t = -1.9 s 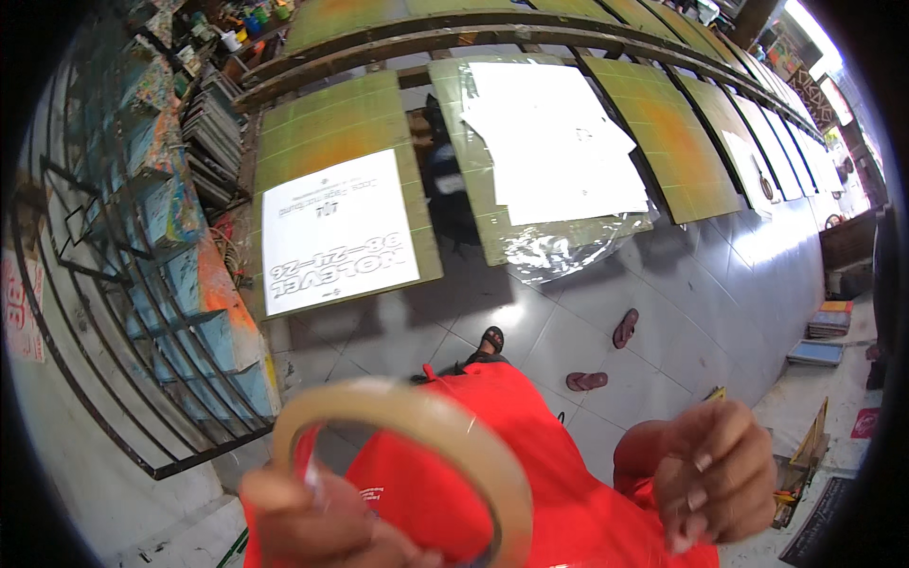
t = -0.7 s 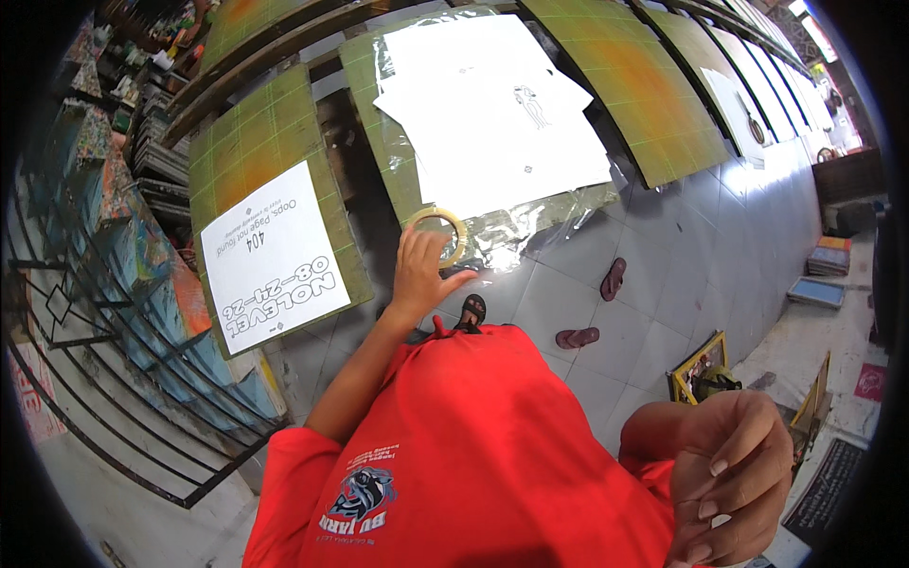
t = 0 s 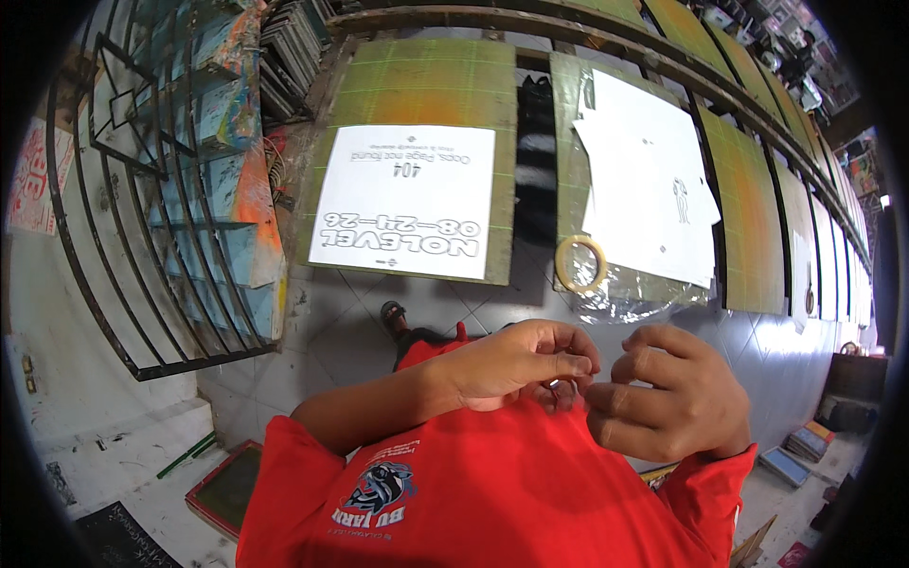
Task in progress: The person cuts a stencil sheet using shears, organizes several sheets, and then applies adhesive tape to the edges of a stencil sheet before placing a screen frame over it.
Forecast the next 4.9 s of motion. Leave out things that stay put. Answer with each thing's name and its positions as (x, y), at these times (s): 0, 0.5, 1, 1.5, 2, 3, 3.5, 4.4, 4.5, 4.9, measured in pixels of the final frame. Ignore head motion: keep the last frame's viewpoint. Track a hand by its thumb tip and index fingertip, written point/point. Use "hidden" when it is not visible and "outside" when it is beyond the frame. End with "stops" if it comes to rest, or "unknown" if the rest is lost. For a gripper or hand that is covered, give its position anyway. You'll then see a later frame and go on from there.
small piece of tape: (584, 386) (314, 288) (288, 206) (316, 203) (317, 206) hidden hidden hidden hidden hidden
left hand: (588, 361)/(590, 370) (314, 277)/(322, 273) (285, 197)/(284, 195) (307, 197)/(309, 196) (307, 200)/(312, 200) (322, 186)/(328, 187) (337, 174)/(341, 172) (342, 177)/(345, 178) stops
right hand: (610, 411)/(618, 416) (327, 303)/(317, 297) (319, 201)/(328, 185) (335, 273)/(332, 249) (338, 271)/(328, 260) (370, 252)/(376, 238) (371, 252)/(376, 238) (349, 252)/(359, 232) (347, 247)/(357, 226) (353, 219)/(351, 187)

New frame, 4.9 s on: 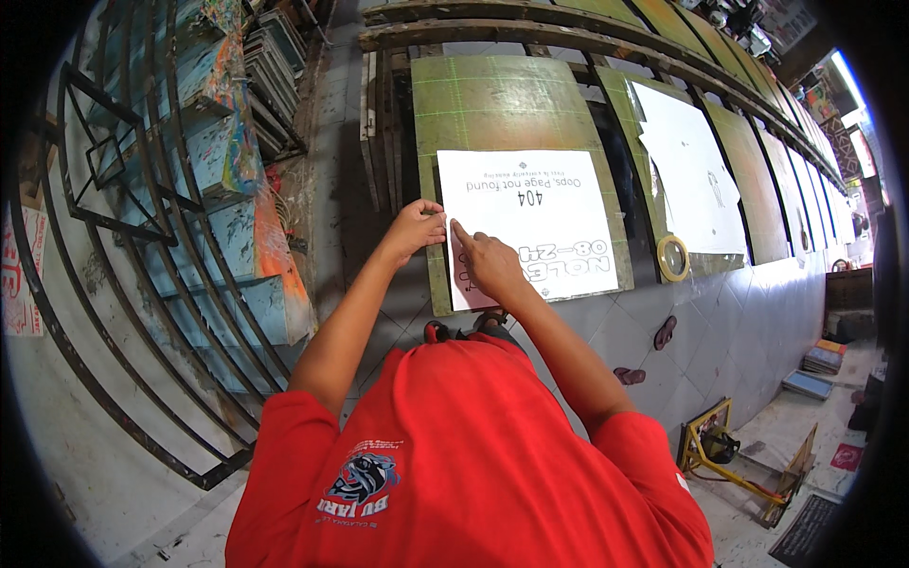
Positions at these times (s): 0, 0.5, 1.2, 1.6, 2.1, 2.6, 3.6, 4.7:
screen frame with yellow mesh: (369, 128) (369, 128) (369, 128) (369, 128) (369, 128) (369, 128) (369, 128) (351, 117)
left hand: (444, 214)/(443, 212) (405, 199)/(407, 209) (378, 388)/(373, 394) (393, 357)/(394, 363) (460, 371)/(451, 372) (457, 390)/(449, 392) (292, 402)/(299, 403) (281, 351)/(288, 359)
right hand: (470, 256)/(460, 222) (474, 255)/(457, 225) (492, 281)/(495, 251) (560, 339)/(558, 333) (607, 374)/(609, 368) (604, 341)/(605, 334) (367, 309)/(375, 304) (359, 136)/(376, 127)

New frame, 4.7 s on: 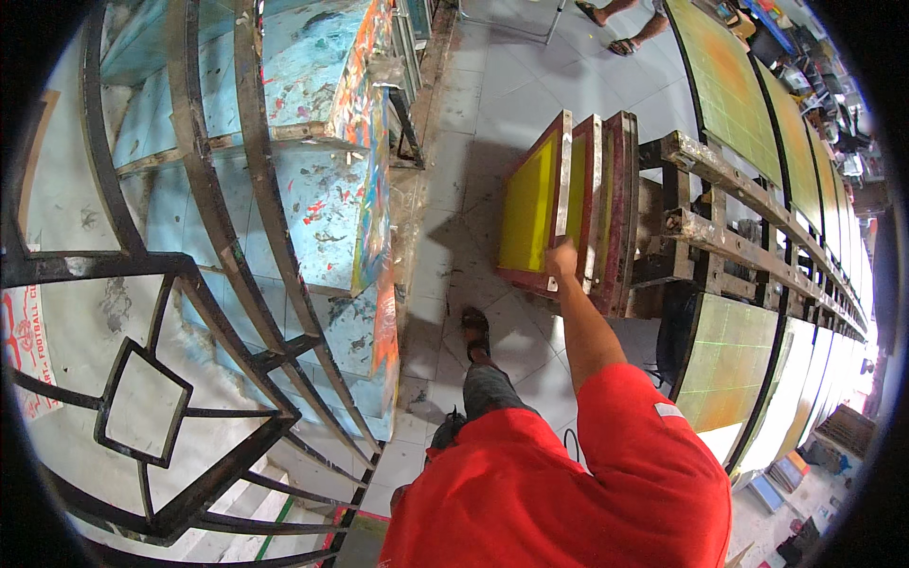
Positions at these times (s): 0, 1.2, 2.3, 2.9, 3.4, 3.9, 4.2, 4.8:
screen frame with yellow mesh: (535, 206) outside outside hidden outside (596, 562) (675, 503) (698, 445)
left hand: (408, 475)/(412, 478) (467, 514)/(493, 487) outside unknown
right hand: (544, 247)/(565, 240) outside (643, 564)/(636, 554) outside outside (650, 566)/(669, 541) (696, 516)/(707, 503) (706, 475)/(718, 459)

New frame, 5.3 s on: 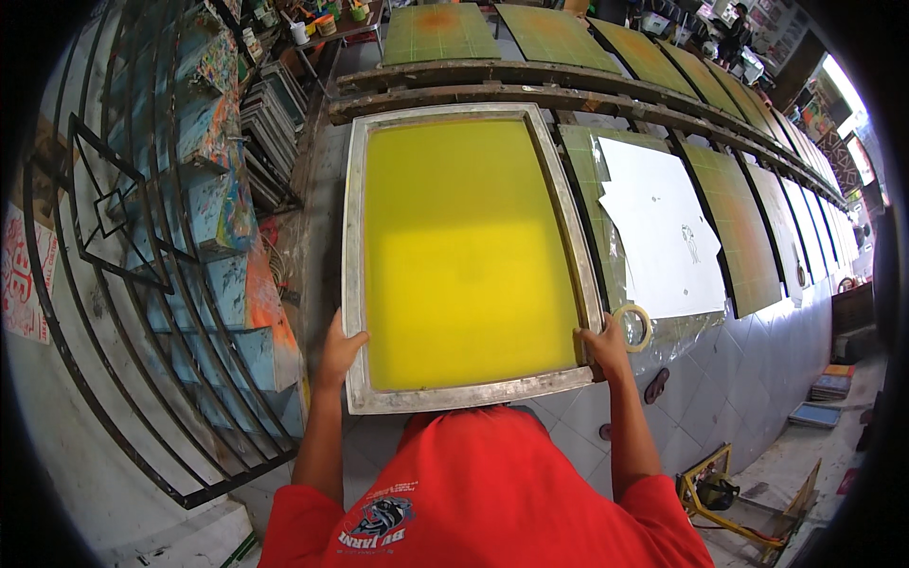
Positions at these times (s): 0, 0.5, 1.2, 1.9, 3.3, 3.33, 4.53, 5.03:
left hand: (366, 332)/(359, 306) (366, 323)/(360, 298) (369, 326)/(363, 301) (361, 321)/(353, 306) (360, 358)/(364, 351) (360, 358)/(364, 351) (361, 359)/(366, 358) (361, 359)/(365, 359)
right hand: (580, 332)/(602, 313) (580, 325)/(604, 308) (581, 328)/(601, 312) (584, 330)/(602, 316) (599, 318)/(593, 320) (599, 318)/(593, 319) (597, 326)/(592, 332) (596, 323)/(593, 331)

